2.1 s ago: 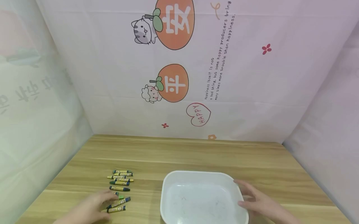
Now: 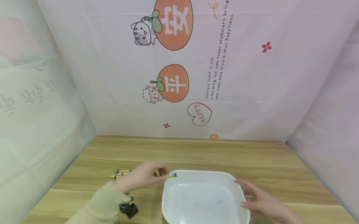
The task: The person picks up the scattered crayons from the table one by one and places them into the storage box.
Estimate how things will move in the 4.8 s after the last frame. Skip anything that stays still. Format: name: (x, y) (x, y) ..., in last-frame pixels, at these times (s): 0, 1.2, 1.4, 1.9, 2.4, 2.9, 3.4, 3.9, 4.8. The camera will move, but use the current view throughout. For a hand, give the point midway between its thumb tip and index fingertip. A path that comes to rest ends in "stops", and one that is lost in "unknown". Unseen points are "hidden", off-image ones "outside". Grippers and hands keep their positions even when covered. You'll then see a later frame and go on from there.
yellow crayon: (167, 177) (220, 193) (218, 195) stops
left hand: (171, 178) (220, 193) (219, 195) (221, 195) (221, 189) (207, 180) (177, 185) (152, 189) (133, 203)

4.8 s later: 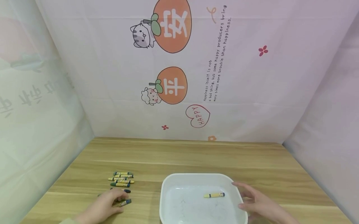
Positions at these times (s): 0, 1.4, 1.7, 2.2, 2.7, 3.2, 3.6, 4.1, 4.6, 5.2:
blue crayon: (121, 204) (124, 199) (128, 187) (157, 178) (196, 183) (215, 197) (220, 198) (221, 199) (216, 199) (216, 199)
left hand: (131, 205) (133, 203) (138, 190) (168, 181) (205, 187) (221, 201) (226, 201) (227, 202) (227, 195) (221, 187)

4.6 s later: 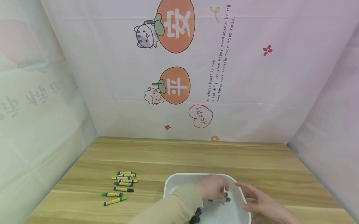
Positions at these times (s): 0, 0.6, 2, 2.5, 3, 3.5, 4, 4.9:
light green crayon: (115, 201) (115, 201) (115, 201) (115, 201) (118, 200) (117, 200) (118, 200) (162, 178)
left hand: (230, 196) (224, 187) (152, 188) (129, 199) (125, 200) (123, 204) (123, 203) (168, 179)

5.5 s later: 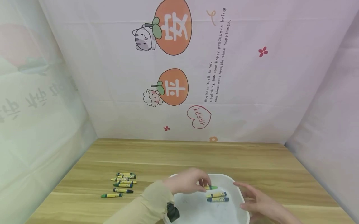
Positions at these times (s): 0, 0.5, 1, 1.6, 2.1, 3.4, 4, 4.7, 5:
light green crayon: (207, 188) (219, 202) (217, 212) stops
left hand: (211, 189) (222, 204) (223, 202) (220, 195) (210, 190) (139, 195) (121, 198) stops

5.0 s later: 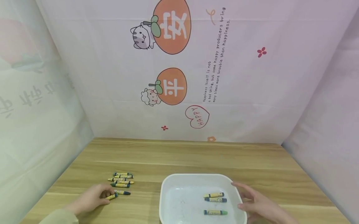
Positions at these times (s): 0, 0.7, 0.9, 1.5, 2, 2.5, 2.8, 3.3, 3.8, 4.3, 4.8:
green crayon: (109, 198) (134, 182) (150, 179) (199, 185) (212, 197) (210, 208) stops
left hand: (116, 200) (141, 184) (158, 181) (205, 188) (218, 199) (217, 197) (215, 194) (198, 186) (176, 182) (147, 179) (130, 191)

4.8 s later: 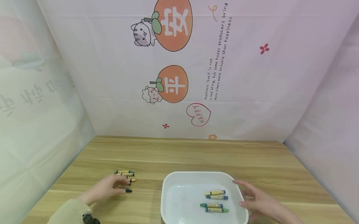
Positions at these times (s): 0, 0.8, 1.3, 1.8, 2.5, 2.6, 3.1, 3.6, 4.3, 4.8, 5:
dark navy crayon: (124, 190) (120, 194) (126, 189) (146, 179) (192, 174) (196, 177) (199, 186) (197, 192) (195, 197) stops
left hand: (132, 189) (126, 197) (131, 193) (152, 180) (196, 176) (200, 179) (203, 188) (200, 193) (198, 188) (184, 181) (175, 180)

